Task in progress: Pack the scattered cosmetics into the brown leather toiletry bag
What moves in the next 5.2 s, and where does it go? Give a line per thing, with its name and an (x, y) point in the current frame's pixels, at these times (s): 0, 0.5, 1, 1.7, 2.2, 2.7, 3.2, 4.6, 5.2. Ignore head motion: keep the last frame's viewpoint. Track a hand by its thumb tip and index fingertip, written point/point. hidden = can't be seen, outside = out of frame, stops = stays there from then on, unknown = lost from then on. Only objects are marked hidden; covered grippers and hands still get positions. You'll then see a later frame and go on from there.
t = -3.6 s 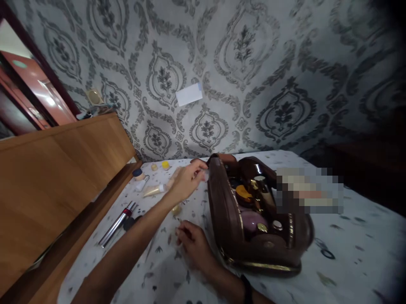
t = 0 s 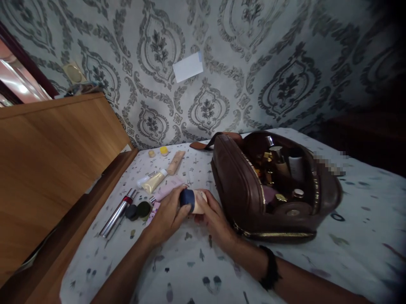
left hand: (189, 204)/(188, 188) (193, 216)/(192, 189) (194, 213)/(189, 193) (187, 199)/(182, 203) (191, 216)/(189, 192) (183, 196)/(182, 199) (188, 212)/(187, 190) (191, 213)/(188, 188) (196, 220)/(191, 188)

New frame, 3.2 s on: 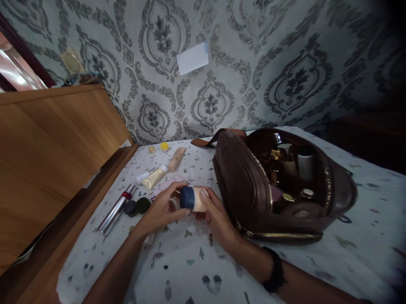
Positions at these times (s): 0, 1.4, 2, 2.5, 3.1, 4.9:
peach jar with navy blue lid: (193, 198) (195, 199) (197, 202) (197, 204) (195, 187) hidden
left hand: (190, 209)/(189, 187) (192, 211)/(189, 185) (198, 218)/(193, 185) (194, 213)/(191, 190) (194, 193)/(191, 174) unknown
right hand: (201, 189)/(193, 191) (202, 189)/(194, 192) (204, 187)/(196, 198) (209, 188)/(197, 201) (208, 187)/(189, 189) (207, 189)/(188, 198)

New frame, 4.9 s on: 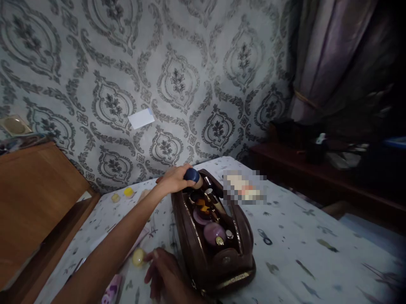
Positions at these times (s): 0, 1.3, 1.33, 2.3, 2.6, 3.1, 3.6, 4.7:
right hand: (156, 248)/(145, 261) (156, 249)/(146, 261) (156, 249)/(146, 261) (156, 251)/(145, 262) (155, 250)/(144, 263) (155, 251)/(145, 266) (145, 257)/(142, 267) (143, 270)/(144, 262)

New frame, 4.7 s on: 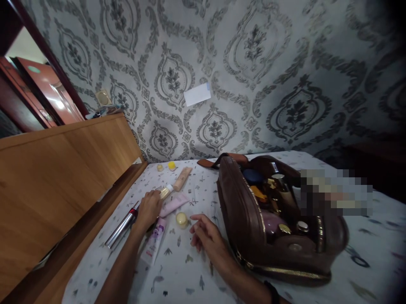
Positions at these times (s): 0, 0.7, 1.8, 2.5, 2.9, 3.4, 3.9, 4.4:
peach cosmetic tube: (182, 178) (182, 178) (182, 178) (182, 179) (176, 197) (179, 208) (178, 208) (174, 208)
left hand: (159, 199)/(162, 196) (161, 203)/(159, 198) (171, 198)/(170, 202) (178, 184)/(177, 179) (159, 195)/(159, 190) (154, 200)/(157, 190) stops
right hand: (191, 225)/(190, 220) (191, 224)/(189, 223) (188, 223)/(188, 225) (189, 223)/(188, 225) (197, 214)/(195, 214) (194, 216)/(194, 217) stops

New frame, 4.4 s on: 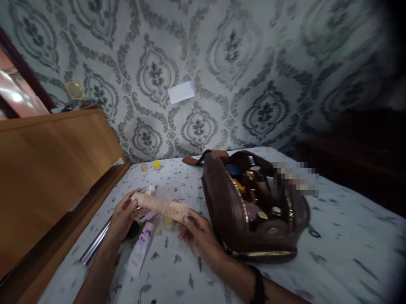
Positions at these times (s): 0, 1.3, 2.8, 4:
peach cosmetic tube: (161, 207) (156, 209) (246, 153) (263, 181)
left hand: (138, 198)/(140, 190) (138, 193)/(138, 182) (245, 127)/(236, 118) (263, 183)/(264, 176)
right hand: (183, 216)/(179, 214) (178, 234)/(174, 212) (180, 235)/(171, 224) (177, 230)/(171, 227)

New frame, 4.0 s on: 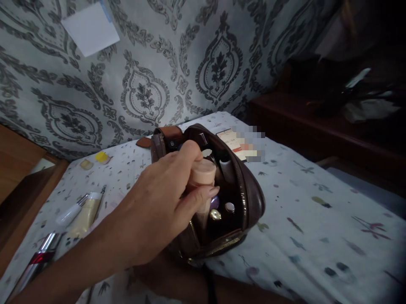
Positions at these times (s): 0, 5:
peach cosmetic tube: (203, 187) (214, 182)
left hand: (205, 185)/(207, 174) (209, 193)/(215, 151)

